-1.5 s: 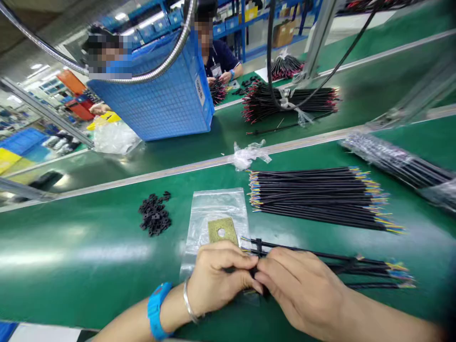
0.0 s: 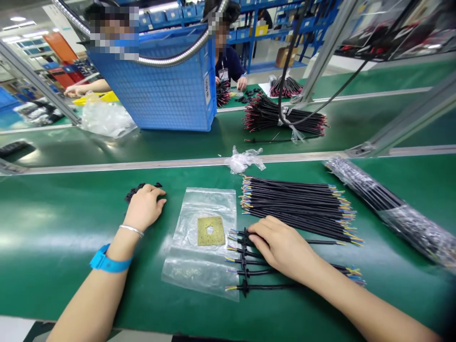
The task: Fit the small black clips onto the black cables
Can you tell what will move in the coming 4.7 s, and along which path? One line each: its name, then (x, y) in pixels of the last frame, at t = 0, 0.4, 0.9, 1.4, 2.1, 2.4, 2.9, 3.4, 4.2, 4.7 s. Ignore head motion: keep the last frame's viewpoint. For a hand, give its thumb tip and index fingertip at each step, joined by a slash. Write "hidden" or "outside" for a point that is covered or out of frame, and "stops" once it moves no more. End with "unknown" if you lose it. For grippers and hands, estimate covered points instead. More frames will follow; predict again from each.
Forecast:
black cable with colored wire ends: (294, 241) (291, 254) hidden hidden hidden hidden hidden hidden hidden hidden
black cable with colored wire ends: hidden hidden (305, 233) (306, 229) (309, 261) (309, 262) (310, 261) (306, 267) (303, 265) (297, 266)
small black clip: hidden hidden (192, 211) (209, 220) (218, 232) (222, 234) (225, 237) (237, 255) (243, 255) (243, 253)
left hand: (163, 198)/(164, 196) (159, 195)/(163, 191) (194, 205)/(192, 205) (210, 222)/(209, 217) (220, 228)/(213, 235) (224, 228)/(213, 235) (229, 243)/(216, 243) (247, 272)/(236, 251) (250, 263)/(252, 249) (163, 201)/(162, 193)
right hand: (253, 234)/(251, 235) (254, 238)/(249, 240) (266, 220)/(265, 224) (268, 217)/(265, 220) (258, 239)/(250, 238) (254, 245)/(245, 244) (257, 243)/(248, 242) (257, 261)/(246, 264) (254, 253)/(252, 269) (252, 255)/(250, 258)

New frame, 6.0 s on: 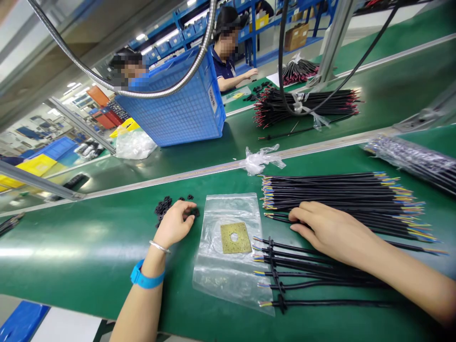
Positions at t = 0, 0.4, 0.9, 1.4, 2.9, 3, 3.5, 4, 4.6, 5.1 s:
black cable with colored wire ends: (349, 231) (348, 230) (350, 231) (343, 233) (344, 261) (345, 261) (335, 260) (337, 269) (346, 272) (350, 287)
small black clip: (193, 212) (196, 214) (218, 224) (244, 233) (248, 241) (249, 242) (247, 241) (244, 237) (258, 251) (269, 273)
left hand: (195, 217)/(198, 208) (198, 211)/(198, 212) (223, 231)/(220, 217) (240, 238)/(244, 238) (250, 248)/(245, 235) (251, 250)/(247, 234) (247, 246)/(247, 237) (245, 242)/(243, 233) (265, 267)/(257, 249) (276, 287)/(274, 271)
right hand: (295, 222)/(294, 223) (295, 223)/(294, 223) (296, 223)/(296, 226) (296, 222)/(299, 228) (288, 244)/(280, 244) (289, 243)/(279, 242) (289, 244)/(280, 243) (287, 252)/(278, 250) (282, 261)/(274, 260) (290, 281)/(286, 291)

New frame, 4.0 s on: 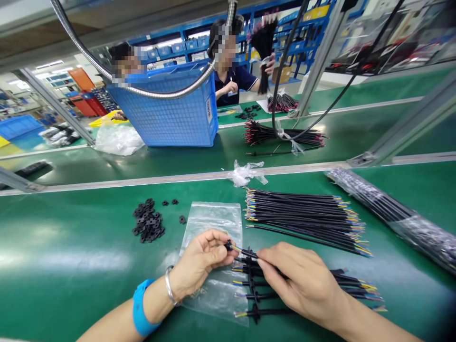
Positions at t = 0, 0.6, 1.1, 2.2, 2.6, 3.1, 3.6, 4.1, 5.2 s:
black cable with colored wire ends: (306, 276) (313, 279) (316, 293) (305, 276) (307, 286) hidden hidden hidden hidden
small black clip: (229, 245) (239, 259) (250, 281) (252, 261) (253, 270) hidden hidden hidden hidden
small black clip: (182, 219) (182, 219) (182, 219) (182, 219) (182, 219) (182, 219) (194, 217) (225, 245) (204, 229)
black cable with colored wire ends: hidden hidden hidden (305, 237) (305, 237) (307, 241) (312, 247) (310, 250) (299, 253)
left hand: (229, 249)/(227, 241) (246, 275)/(238, 257) (255, 294)/(254, 279) (246, 264)/(248, 251) (187, 220)/(186, 211) (177, 220)/(184, 216) (194, 216)/(196, 214) (222, 248)/(224, 249) (206, 226)/(202, 236)
right hand: (266, 260)/(258, 259) (261, 269)/(254, 268) (268, 288)/(262, 298) (265, 265)/(262, 269) (263, 284)/(267, 292) (270, 233)/(267, 230) (276, 230)/(270, 232) (272, 233)/(264, 230) unknown

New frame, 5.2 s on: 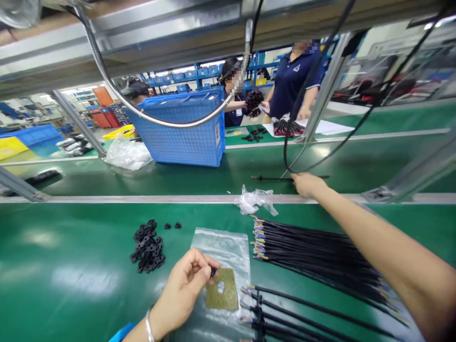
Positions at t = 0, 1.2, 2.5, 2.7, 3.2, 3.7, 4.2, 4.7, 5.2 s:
small black clip: (212, 271) (221, 288) (242, 313) (243, 308) (258, 335) outside outside outside (264, 324)
black cable with colored wire ends: (321, 306) (321, 306) (336, 339) (338, 339) outside outside outside outside outside
left hand: (213, 266)/(208, 276) (223, 282)/(215, 286) (242, 314)/(239, 289) (241, 309)/(238, 287) (257, 338)/(248, 306) outside/(257, 329) outside/(264, 338) outside (254, 315)/(260, 301)

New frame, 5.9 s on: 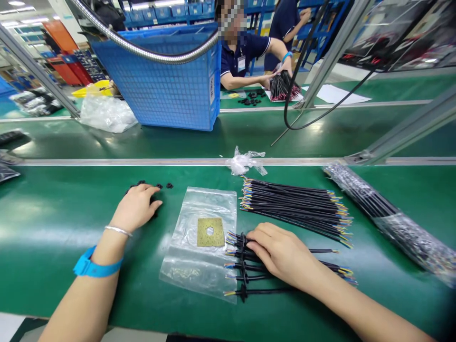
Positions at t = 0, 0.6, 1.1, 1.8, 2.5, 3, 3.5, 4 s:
black cable with colored wire ends: hidden (297, 223) (296, 221) (304, 236) (305, 263) (309, 265) (310, 274) (305, 279)
small black clip: hidden hidden (180, 195) (212, 228) (225, 228) (227, 234) (237, 250) (245, 263)
left hand: (161, 200)/(161, 192) (156, 191)/(160, 190) (184, 195)/(182, 192) (211, 225)/(220, 223) (227, 223)/(215, 217) (233, 244)/(222, 225) (244, 264)/(233, 244) (257, 278)/(251, 259)
right hand: (253, 241)/(249, 241) (273, 208)/(269, 209) (272, 208)/(270, 210) (273, 222)/(268, 221) (256, 242)/(249, 239) (261, 241)/(254, 240) (258, 258)/(251, 255) (254, 263)/(255, 279)

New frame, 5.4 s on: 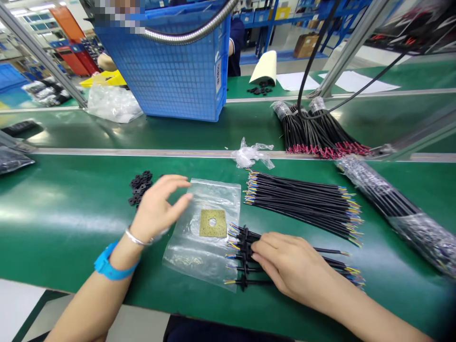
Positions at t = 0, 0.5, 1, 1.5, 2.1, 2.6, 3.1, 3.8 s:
black cable with colored wire ends: hidden (303, 224) (306, 221) (311, 221) (307, 255) (310, 256) (314, 259) (316, 266)
small black clip: hidden hidden (184, 192) (215, 217) (226, 220) (229, 224) (231, 225) (249, 243)
left hand: (189, 197)/(189, 188) (158, 195)/(161, 194) (186, 193)/(186, 189) (213, 217)/(218, 214) (226, 222)/(221, 214) (232, 226)/(222, 215) (233, 232)/(228, 215) (238, 253)/(245, 242)
right hand: (258, 253)/(258, 260) (274, 210)/(273, 210) (274, 211)/(270, 210) (279, 208)/(275, 213) (262, 236)/(255, 234) (260, 236)/(253, 235) (264, 241)/(256, 240) (267, 252)/(257, 252)

